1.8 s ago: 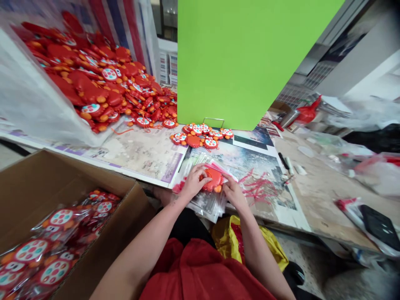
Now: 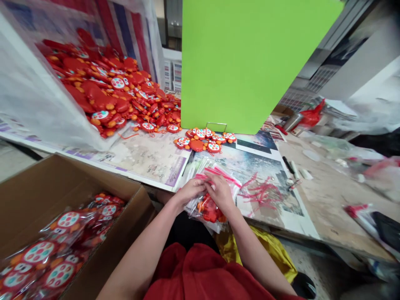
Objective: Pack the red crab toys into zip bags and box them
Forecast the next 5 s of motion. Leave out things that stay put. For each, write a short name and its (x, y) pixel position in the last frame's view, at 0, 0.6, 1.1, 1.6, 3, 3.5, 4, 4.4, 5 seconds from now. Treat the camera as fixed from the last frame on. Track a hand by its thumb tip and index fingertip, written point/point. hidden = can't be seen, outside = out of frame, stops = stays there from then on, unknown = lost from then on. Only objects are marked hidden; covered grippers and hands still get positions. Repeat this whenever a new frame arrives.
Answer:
red crab toy: (211, 209) (211, 208) (211, 208) (215, 204) (217, 200) (230, 185) (12, 222) outside hidden
clear plastic bag: (210, 208) (210, 209) (210, 209) (215, 203) (216, 202) (230, 185) (16, 219) outside hidden
red crab toy: (213, 148) (213, 148) (213, 148) (213, 148) (213, 148) (213, 148) (213, 148) (213, 148) (235, 161)
pink adhesive backing strip: (202, 178) (201, 177) (203, 178) (255, 193) hidden hidden hidden hidden hidden
left hand: (210, 187)/(210, 190) (210, 187)/(212, 188) (211, 188)/(213, 188) (211, 183)/(210, 185) (207, 182)/(206, 186) (208, 180)/(207, 178) (207, 181)/(208, 182) (211, 193)/(211, 187) (213, 187)/(212, 185)
right hand: (207, 183)/(203, 173) (207, 180)/(202, 172) (214, 177)/(211, 171) (267, 196)/(269, 191) (237, 188)/(232, 189) (245, 175)/(246, 171) (177, 154)/(170, 140) (211, 155)/(213, 148) (233, 168)/(236, 157)

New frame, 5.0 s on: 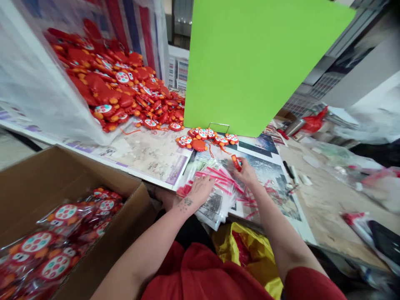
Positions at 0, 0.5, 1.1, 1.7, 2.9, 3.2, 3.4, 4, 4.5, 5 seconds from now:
red crab toy: (236, 163) (242, 180) (244, 182) (238, 178) (218, 183) (214, 190) (212, 199) stops
clear plastic bag: (216, 193) (214, 199) (213, 198) (215, 199) (213, 197) (212, 198) stops
pink adhesive backing strip: hidden hidden hidden hidden (223, 174) (220, 173) (220, 174) (212, 174) stops
left hand: (213, 188)/(212, 186) (214, 188)/(212, 189) (212, 182)/(213, 181) (214, 186)/(218, 184) (216, 181)/(216, 183) (215, 181)/(215, 182) (213, 177)/(213, 173) (207, 177)/(209, 174) stops
right hand: (235, 170)/(237, 159) (243, 186)/(248, 176) (246, 186)/(252, 176) (241, 182)/(245, 171) (228, 181)/(224, 172) (227, 181)/(224, 171) (228, 178)/(225, 169) (211, 174)/(208, 164) (204, 173)/(198, 163) (210, 175)/(206, 168)

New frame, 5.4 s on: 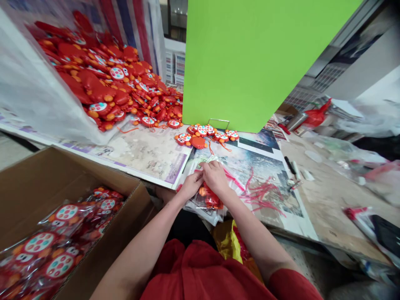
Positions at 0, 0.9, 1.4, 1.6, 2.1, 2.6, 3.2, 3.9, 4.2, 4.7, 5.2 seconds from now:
red crab toy: (211, 197) (214, 192) (214, 190) (215, 191) (212, 192) (209, 189) (208, 191) (212, 193) (212, 188) (14, 215) (60, 235)
clear plastic bag: (208, 199) (213, 192) (213, 190) (215, 191) (211, 193) (208, 190) (208, 192) (211, 194) (212, 190) (16, 212) (60, 235)
pink adhesive backing strip: (222, 174) (249, 180) hidden hidden hidden hidden hidden hidden hidden hidden hidden
left hand: (207, 177)/(210, 174) (206, 176)/(206, 176) (206, 175)/(207, 171) (205, 176)/(206, 173) (202, 175)/(198, 177) (205, 174)/(201, 169) (201, 175)/(199, 169) (201, 176)/(200, 170) (197, 170)/(197, 167) outside (46, 233)/(51, 225)
right hand: (205, 172)/(199, 167) (249, 174)/(245, 170) (227, 179)/(225, 177) (228, 180)/(226, 178) (229, 185)/(224, 186) (227, 180)/(224, 176) (228, 185)/(222, 173) (228, 183)/(224, 173) unknown

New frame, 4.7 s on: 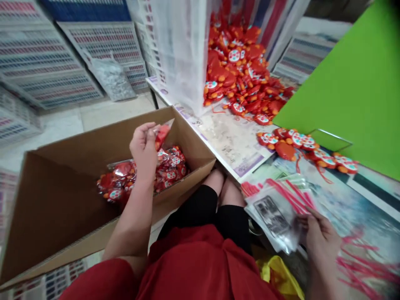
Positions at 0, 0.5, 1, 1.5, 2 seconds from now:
red crab toy: (161, 136) (162, 160) (164, 166) (160, 164) hidden
clear plastic bag: (162, 134) (162, 160) (164, 166) (160, 164) hidden
left hand: (153, 129)/(155, 125) (158, 155)/(160, 152) (158, 158)/(159, 155) (156, 155)/(154, 152) (242, 217)/(256, 196)

